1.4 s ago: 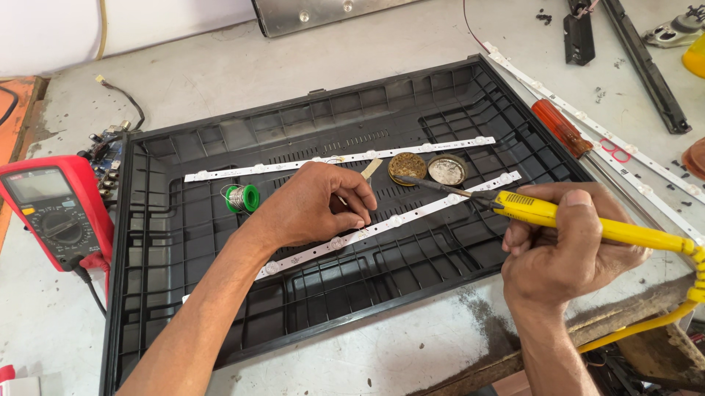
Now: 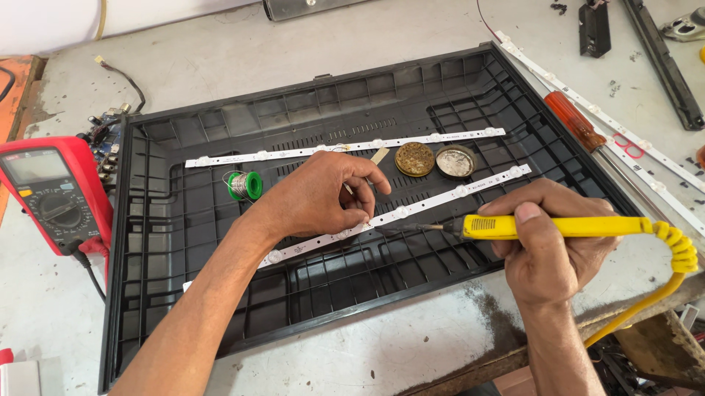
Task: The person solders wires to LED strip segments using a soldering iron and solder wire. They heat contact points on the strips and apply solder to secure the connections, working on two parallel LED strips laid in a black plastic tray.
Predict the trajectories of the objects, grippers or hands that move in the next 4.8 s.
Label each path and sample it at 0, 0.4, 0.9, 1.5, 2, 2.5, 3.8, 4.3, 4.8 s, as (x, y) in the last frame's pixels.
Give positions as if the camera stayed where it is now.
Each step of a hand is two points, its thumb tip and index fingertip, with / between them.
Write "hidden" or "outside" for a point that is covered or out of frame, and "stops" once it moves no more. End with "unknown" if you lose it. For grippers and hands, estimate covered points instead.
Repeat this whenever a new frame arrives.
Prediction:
yellow soldering iron: (504, 228) (498, 230) (495, 232) (491, 233) (492, 232) (496, 232) (491, 232) stops
right hand: (532, 211)/(495, 210) (519, 211)/(489, 207) (515, 214)/(487, 206) (510, 217)/(483, 208) (511, 211)/(486, 206) (517, 214)/(489, 208) (509, 213)/(483, 208) stops

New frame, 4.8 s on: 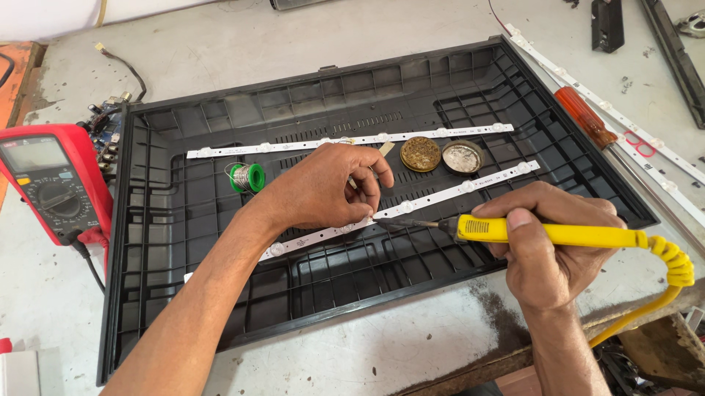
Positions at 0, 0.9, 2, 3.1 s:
yellow soldering iron: (498, 230) (520, 225) (467, 116) (442, 120)
left hand: (368, 211)/(383, 192) (367, 190)/(380, 169) (345, 147)/(338, 147) (344, 144)/(342, 144)
right hand: (519, 209)/(490, 203) (549, 210)/(512, 203) (481, 95)/(454, 110) (453, 98)/(433, 115)

